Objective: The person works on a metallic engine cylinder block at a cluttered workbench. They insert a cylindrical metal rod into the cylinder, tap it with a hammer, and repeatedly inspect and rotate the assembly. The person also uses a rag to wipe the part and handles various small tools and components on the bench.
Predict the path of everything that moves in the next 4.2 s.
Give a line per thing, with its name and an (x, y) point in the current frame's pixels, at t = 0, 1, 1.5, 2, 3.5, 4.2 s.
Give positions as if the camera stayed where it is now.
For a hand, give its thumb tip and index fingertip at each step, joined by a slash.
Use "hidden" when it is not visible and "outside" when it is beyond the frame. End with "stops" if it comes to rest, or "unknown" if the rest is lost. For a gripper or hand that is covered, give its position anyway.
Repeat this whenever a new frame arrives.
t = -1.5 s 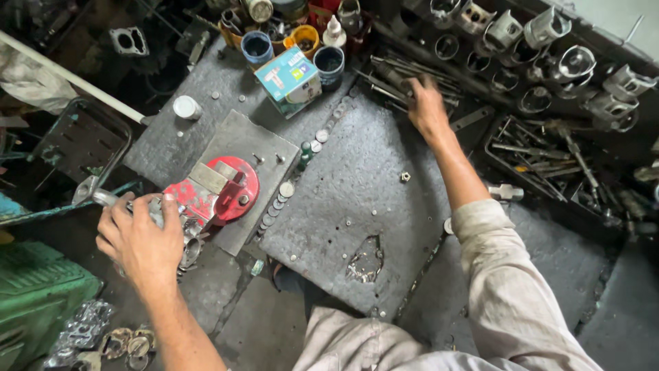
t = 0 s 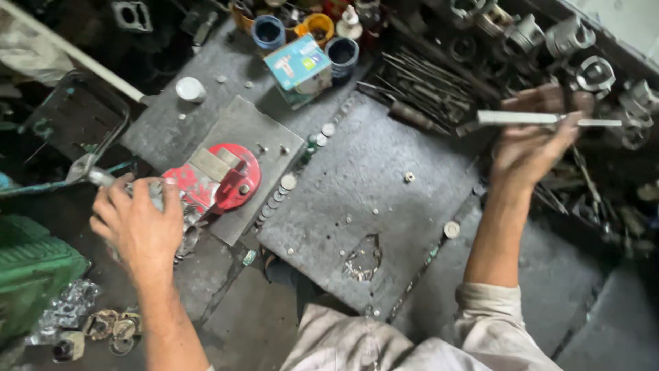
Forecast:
thick shiny stepped metal rod: (541, 120) (545, 192) stops
thin metal rod tool: hidden hidden hidden (470, 97) (402, 284) (425, 242)
right hand: (558, 112)/(544, 106) (457, 102)/(459, 95) (415, 73)/(414, 71) (486, 141)/(502, 145) (409, 284)/(396, 284) (438, 270)/(428, 274)

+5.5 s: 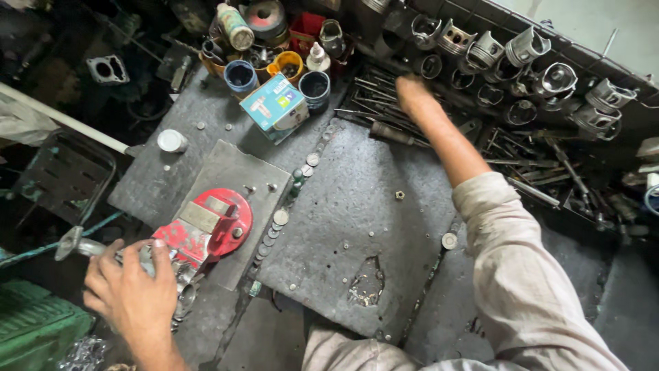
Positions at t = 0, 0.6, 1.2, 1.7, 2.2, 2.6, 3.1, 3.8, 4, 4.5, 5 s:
dark metal reamer tool: hidden hidden hidden hidden (430, 166) (423, 136) hidden hidden hidden hidden hidden
right hand: (401, 92)/(401, 90) (409, 104)/(405, 94) (405, 89)/(400, 85) (390, 86)/(389, 79) (435, 185)/(437, 172) (437, 153)/(432, 140) (422, 105)/(420, 91) (409, 98)/(405, 92) (407, 96)/(405, 88) (387, 104)/(392, 92) (396, 102)/(398, 99)

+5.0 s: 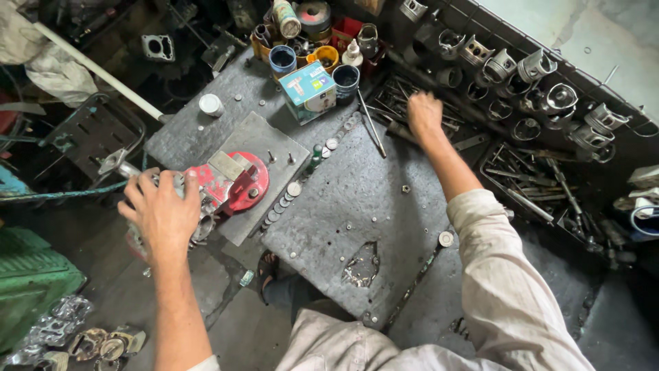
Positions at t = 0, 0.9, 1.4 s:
thin metal rod tool: hidden (388, 217) (394, 233)
right hand: (415, 107)/(417, 105) (395, 240)/(390, 239) (387, 262)/(386, 255)

